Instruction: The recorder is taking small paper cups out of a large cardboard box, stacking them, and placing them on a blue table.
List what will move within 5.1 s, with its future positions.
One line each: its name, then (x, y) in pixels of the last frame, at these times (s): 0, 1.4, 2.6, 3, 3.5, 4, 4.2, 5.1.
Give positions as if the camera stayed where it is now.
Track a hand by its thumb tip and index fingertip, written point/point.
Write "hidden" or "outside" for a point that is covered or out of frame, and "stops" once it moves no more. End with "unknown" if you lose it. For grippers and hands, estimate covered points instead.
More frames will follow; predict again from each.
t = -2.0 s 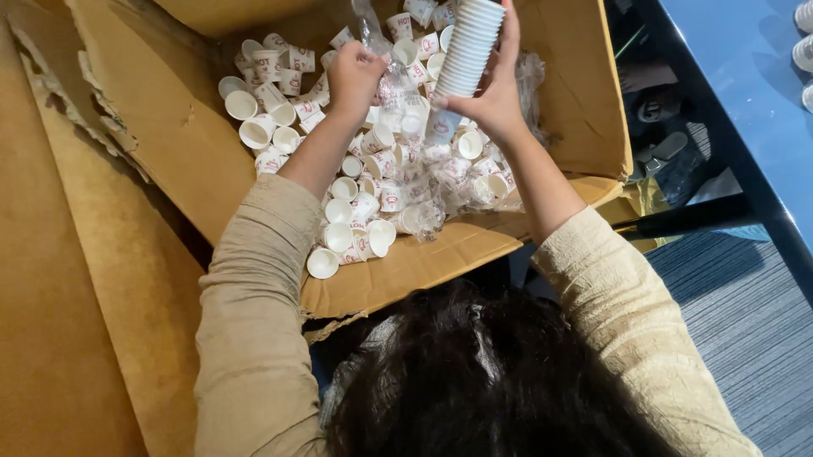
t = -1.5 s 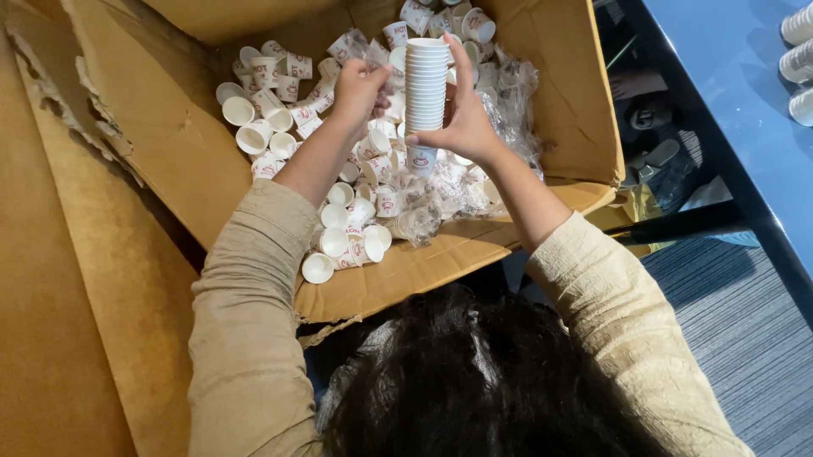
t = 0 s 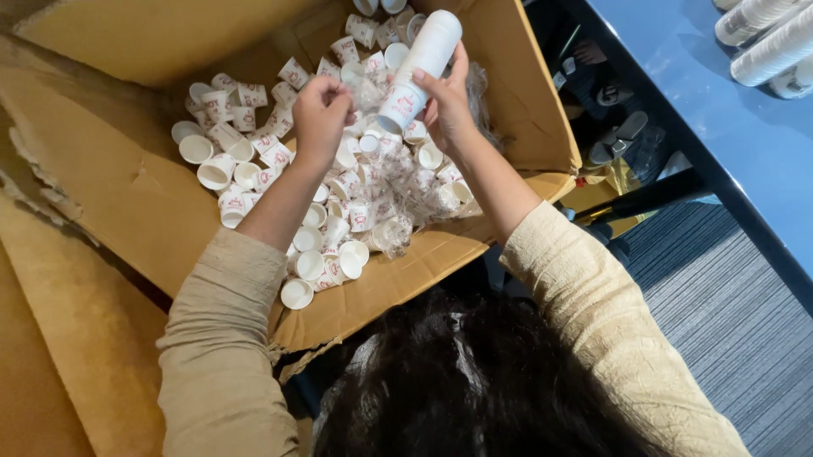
stack of white paper cups: (419, 71) (412, 66) (386, 96) (402, 98) (402, 115) (402, 106) (411, 122) (408, 134)
clear plastic sleeve: (368, 102) (380, 129) (389, 161) (400, 166) (407, 149) (412, 130) (415, 132) (389, 181)
left hand: (344, 96)/(346, 94) (374, 93)/(365, 81) (397, 112)/(379, 58) (405, 124)/(400, 74) (411, 143)/(391, 64) (403, 136)/(391, 114) (399, 131)/(400, 114) (404, 146)/(402, 139)
right hand: (415, 73)/(452, 32) (389, 101)/(458, 23) (391, 115)/(388, 102) (382, 135)/(393, 139) (409, 83)/(412, 81) (429, 67)/(429, 78) (424, 75)/(425, 82) (411, 161)/(413, 155)

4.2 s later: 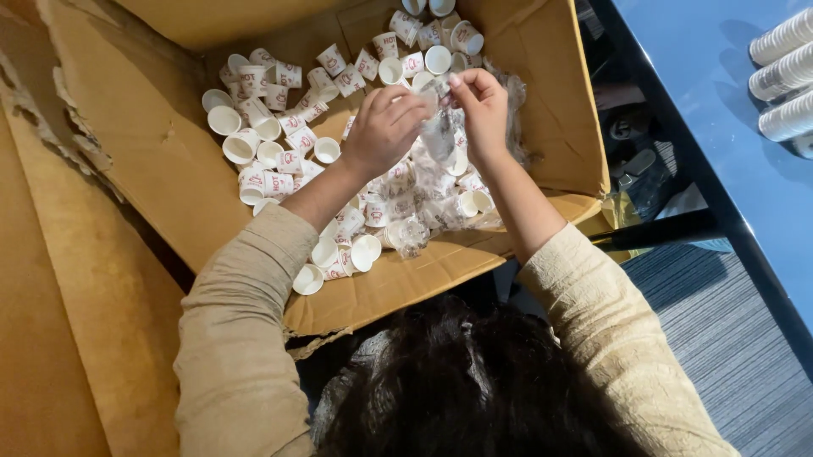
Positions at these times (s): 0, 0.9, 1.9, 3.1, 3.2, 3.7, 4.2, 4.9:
stack of white paper cups: (434, 122) (428, 133) (431, 93) (450, 80) (447, 91) (435, 84) (729, 168) outside
clear plastic sleeve: (437, 132) (402, 178) (420, 123) (443, 99) (443, 99) (426, 81) (729, 168) outside
left hand: (421, 129)/(425, 113) (422, 145)/(420, 137) (415, 121)/(430, 73) (435, 92)/(440, 38) (430, 103)/(421, 24) (413, 93)/outside (481, 208)/(506, 127) (354, 90)/(336, 32)
right hand: (453, 76)/(453, 83) (426, 161)/(428, 154) (420, 114)/(440, 85) (448, 78)/(488, 36) (471, 63)/(502, 34) (481, 131)/(526, 72) (634, 167)/(664, 145) (753, 150)/outside

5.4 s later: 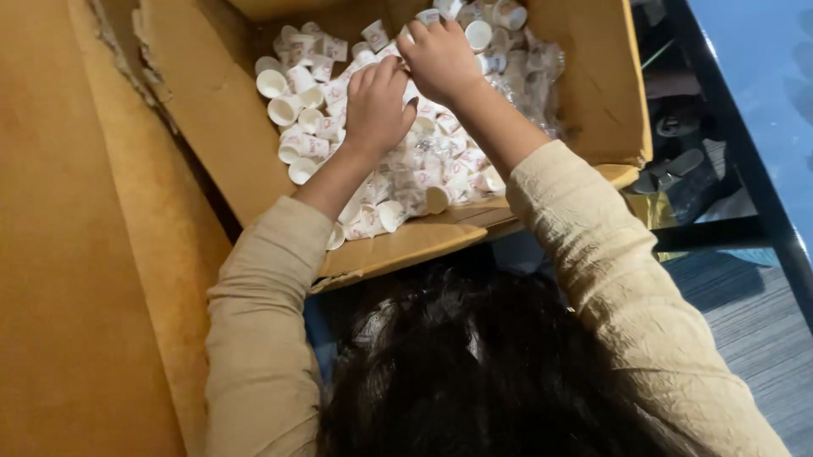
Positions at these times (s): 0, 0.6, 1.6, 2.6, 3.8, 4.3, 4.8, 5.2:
stack of white paper cups: hidden hidden (450, 108) (481, 110) (484, 103) (461, 126) (468, 116) (456, 123)
left hand: (415, 106)/(407, 67) (406, 126)/(412, 117) (446, 125)/(447, 91) (433, 134)/(435, 132) (452, 152)/(450, 145) (454, 116)/(456, 103) (469, 100)/(474, 95) (401, 96)/(410, 78)
right hand: (411, 65)/(410, 50) (449, 137)/(432, 127) (443, 115)/(445, 98) (468, 130)/(486, 104) (478, 129)/(492, 84) (451, 156)/(469, 86) (458, 143)/(469, 102) (450, 153)/(459, 95)

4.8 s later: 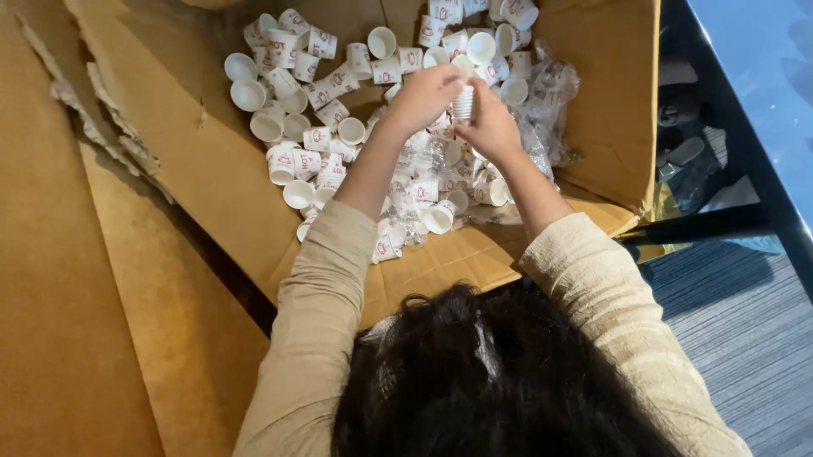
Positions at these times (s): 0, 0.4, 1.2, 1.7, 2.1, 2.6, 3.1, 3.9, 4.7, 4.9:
stack of white paper cups: (464, 102) (451, 109) (448, 103) (469, 84) (462, 97) (459, 100) (451, 108) (439, 106) (459, 88) (488, 78)
small white paper cup with red print: hidden hidden hidden hidden hidden hidden (393, 111) (405, 57) (459, 65) hidden
left hand: (464, 85)/(470, 80) (395, 83)/(404, 64) (442, 78)/(435, 81) (418, 141)/(413, 134) (444, 223)/(462, 206) (424, 187)/(423, 160) (405, 149)/(408, 128) (404, 58)/(392, 43) (443, 101)/(435, 69) (430, 177)/(433, 177)
right hand: (454, 130)/(464, 88) (446, 140)/(454, 80) (444, 142)/(459, 64) (448, 109)/(477, 60) (450, 125)/(471, 70) (451, 128)/(468, 69) (451, 138)/(455, 80) (431, 138)/(453, 49) (442, 116)/(469, 52) (464, 93)/(504, 52)

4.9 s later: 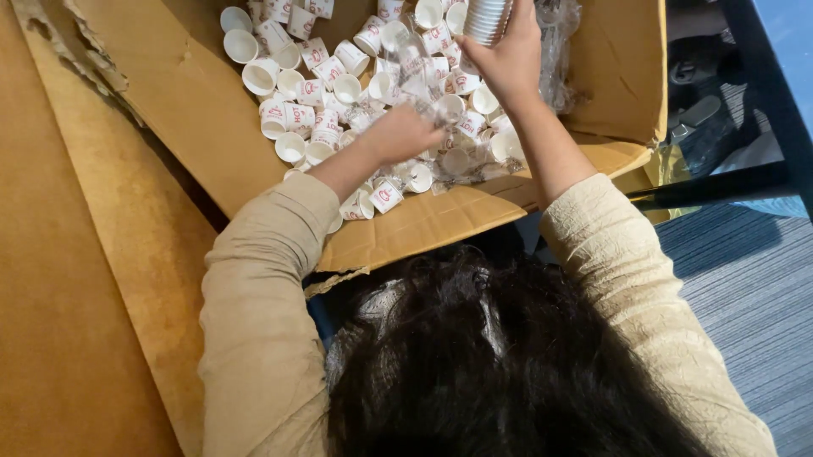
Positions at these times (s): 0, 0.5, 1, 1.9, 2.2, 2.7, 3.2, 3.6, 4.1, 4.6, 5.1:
stack of white paper cups: (486, 19) (446, 53) (443, 54) (430, 62) (433, 58) (437, 62) (422, 59) (433, 58) (439, 57) (433, 53) (455, 54)
small white paper cup with red print: hidden outside (442, 17) hidden hidden hidden hidden hidden hidden hidden hidden
small white paper cup with red print: hidden hidden hidden hidden hidden hidden (402, 15) (423, 14) hidden hidden hidden
small white paper cup with red print: hidden hidden hidden hidden hidden hidden hidden hidden (340, 54) (419, 20) (452, 14)
left hand: (423, 135)/(427, 135) outside (417, 23)/(427, 9) (418, 33)/(423, 4) (409, 19)/(409, 4) (318, 89)/(324, 88) (391, 14)/(393, 11) (392, 20)/(406, 14) (347, 71)/(341, 55) outside/(403, 6) (362, 70)/(368, 57)
right hand: (460, 38)/outside (444, 87)/(455, 0) (428, 93)/outside (431, 113)/(447, 2) (423, 102)/(444, 7) (431, 101)/(445, 16) (426, 112)/(446, 1) (421, 103)/(442, 1) (432, 101)/(453, 5) (434, 109)/(449, 7) (438, 101)/outside

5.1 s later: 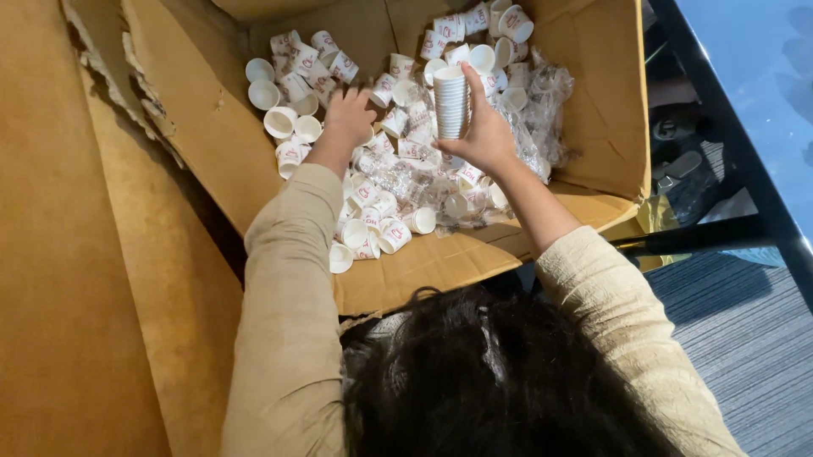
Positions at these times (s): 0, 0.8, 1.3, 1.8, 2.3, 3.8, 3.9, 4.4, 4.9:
stack of white paper cups: (451, 109) (453, 100) (432, 109) (445, 100) (488, 72) (461, 81) (463, 84) (470, 82) (460, 93)
small white paper cup with red print: hidden (392, 31) (418, 54) (446, 55) hidden hidden hidden hidden hidden
clear plastic sleeve: hidden (403, 186) (403, 186) (403, 186) (454, 185) (401, 95) (401, 99) (409, 97) (409, 106)
left hand: (367, 120)/(372, 110) (380, 25)/(374, 30) (417, 54)/(400, 59) (403, 69)/(418, 66) (429, 191)/(455, 192) (368, 41)/(368, 51) (368, 39)/(369, 49) (375, 72)/(376, 61) (392, 82)/(389, 77)
right hand: (437, 149)/(470, 64) (438, 135)/(485, 61) (430, 151)/(448, 65) (433, 144)/(464, 55) (471, 114)/(517, 31) (442, 119)/(495, 31) (445, 122)/(498, 36) (447, 117)/(507, 31) (440, 130)/(491, 36)

